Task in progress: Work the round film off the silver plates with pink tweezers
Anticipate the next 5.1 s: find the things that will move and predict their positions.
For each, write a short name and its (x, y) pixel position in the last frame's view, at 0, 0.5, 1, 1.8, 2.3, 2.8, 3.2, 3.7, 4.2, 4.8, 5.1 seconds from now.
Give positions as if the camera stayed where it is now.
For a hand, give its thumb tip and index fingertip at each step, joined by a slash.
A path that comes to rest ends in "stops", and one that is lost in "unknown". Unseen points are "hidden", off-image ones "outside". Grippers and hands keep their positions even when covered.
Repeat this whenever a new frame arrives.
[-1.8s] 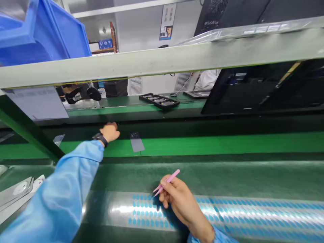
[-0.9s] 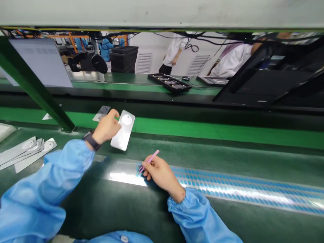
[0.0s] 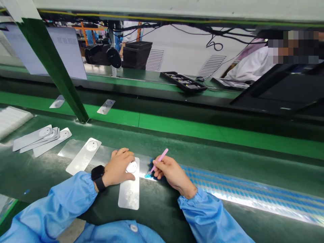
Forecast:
pink tweezers: (159, 161) (148, 153) (146, 153) (146, 153) (147, 154) (150, 152) (150, 152) (150, 152) (156, 149) (154, 149) (154, 152)
silver plate: (130, 184) (131, 188) (130, 188) (131, 188) (131, 188) (131, 187) (130, 187) (130, 187) (134, 158) (123, 109) (123, 109)
round blue film: (148, 175) (137, 169) (137, 169) hidden hidden hidden hidden hidden (135, 146) hidden hidden
left hand: (132, 180)/(134, 164) (137, 185)/(138, 164) (137, 184)/(138, 163) (136, 185)/(136, 171) (137, 184)/(136, 173) (135, 182)/(136, 172) (135, 182)/(137, 171) (134, 181)/(136, 171) (132, 150)/(136, 142) (86, 141)/(79, 138) (92, 157)/(87, 148)
right hand: (150, 160)/(154, 165) (140, 155)/(141, 160) (139, 155)/(141, 160) (140, 156)/(141, 159) (140, 155)/(141, 159) (141, 153)/(143, 157) (141, 153)/(143, 156) (141, 153)/(143, 156) (151, 146)/(151, 154) (149, 147)/(150, 153) (146, 151)/(149, 155)

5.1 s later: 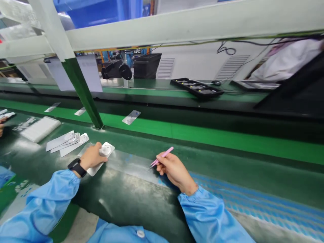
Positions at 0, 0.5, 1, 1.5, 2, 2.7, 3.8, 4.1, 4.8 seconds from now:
pink tweezers: (162, 157) (168, 162) (170, 153) (169, 153) (165, 155) (161, 158) (160, 158) (164, 157) (163, 157)
silver plate: (100, 159) (99, 154) (99, 154) (141, 180) (144, 186) (144, 189) (144, 191) stops
round blue film: hidden hidden hidden (157, 163) (153, 167) (150, 171) (151, 171) hidden hidden
left hand: (105, 159)/(101, 150) (104, 154)/(99, 144) (103, 149)/(98, 138) (140, 173)/(143, 161) (148, 179)/(148, 167) (149, 180)/(148, 169) (149, 180)/(149, 177) (148, 178)/(150, 176) (147, 177)/(150, 175)
right hand: (154, 155)/(157, 160) (160, 164)/(162, 168) (161, 154)/(163, 155) (162, 153)/(163, 156) (157, 154)/(160, 159) (154, 159)/(155, 164) (153, 160)/(155, 163) (156, 155)/(158, 161) (155, 155)/(157, 161)

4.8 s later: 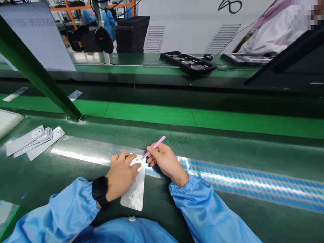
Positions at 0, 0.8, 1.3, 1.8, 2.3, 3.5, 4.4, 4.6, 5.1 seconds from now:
pink tweezers: (154, 147) (158, 145) (158, 145) (155, 145) (155, 145) (155, 146) (163, 146) (159, 146) (158, 146)
silver plate: (134, 186) (130, 142) (55, 105) stops
stack of silver plates: (36, 142) (36, 142) (36, 142) (41, 143) (44, 144) (32, 148) (80, 158) (80, 158) (78, 156)
left hand: (137, 171)/(140, 168) (130, 130)/(134, 123) (48, 127)/(41, 116) unknown
right hand: (145, 147)/(147, 152) (151, 143)/(153, 149) (151, 145)/(152, 150) (147, 144)/(151, 150) (148, 145)/(151, 150) (147, 145)/(150, 149) (155, 148)/(157, 152) (151, 148)/(152, 151) (150, 147)/(152, 151)

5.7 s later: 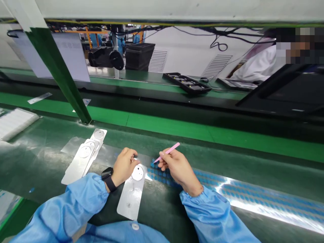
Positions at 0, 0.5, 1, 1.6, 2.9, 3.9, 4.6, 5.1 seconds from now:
pink tweezers: (167, 153) (155, 162) (155, 161) (154, 161) (157, 161) (164, 159) stops
silver plate: (132, 192) (135, 193) (134, 193) (134, 193) (134, 192) (123, 118) stops
silver plate: (76, 165) (76, 165) (76, 165) (76, 165) (76, 165) hidden (70, 163) (131, 180)
round blue film: (152, 165) (141, 175) (142, 174) (142, 173) hidden (133, 113) hidden hidden
left hand: (137, 161)/(138, 157) (139, 185)/(139, 171) (140, 185)/(139, 172) (139, 184)/(139, 174) (137, 182)/(141, 176) (128, 104)/(130, 100) (82, 145)/(80, 135) (135, 165)/(140, 157)
right hand: (158, 151)/(160, 157) (145, 161)/(148, 167) (146, 161)/(148, 167) (146, 161)/(148, 167) (149, 159)/(150, 164) (159, 155)/(158, 163) (152, 161)/(156, 165) (153, 159)/(155, 163)

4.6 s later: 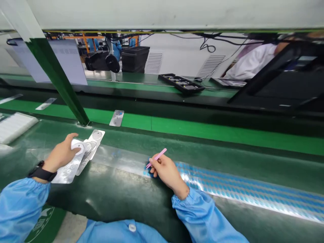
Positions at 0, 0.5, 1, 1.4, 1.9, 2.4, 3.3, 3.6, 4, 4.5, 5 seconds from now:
pink tweezers: (156, 158) (157, 157) (160, 155) (151, 154) stops
silver plate: (68, 163) (128, 177) (132, 186) stops
round blue film: hidden hidden (146, 166) (139, 166) stops
left hand: (80, 145)/(78, 136) (131, 163)/(136, 155) (137, 180)/(140, 162) stops
right hand: (148, 158)/(151, 161) (149, 156)/(151, 160) (150, 153)/(153, 159) (142, 154)/(145, 161) (143, 155)/(144, 161) stops

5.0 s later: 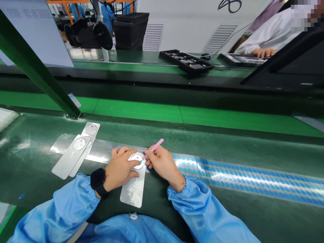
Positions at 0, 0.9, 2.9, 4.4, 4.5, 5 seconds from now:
pink tweezers: (154, 148) (157, 147) (161, 153) (150, 152) stops
silver plate: (133, 181) (133, 180) (83, 99) stops
silver plate: hidden (25, 148) (49, 154) (130, 187) stops
left hand: (138, 175)/(140, 167) (135, 174)/(137, 164) (52, 140)/(43, 119) (137, 177)/(136, 161) stops
right hand: (144, 151)/(146, 154) (148, 147)/(150, 151) (152, 155)/(155, 158) (142, 154)/(144, 160) stops

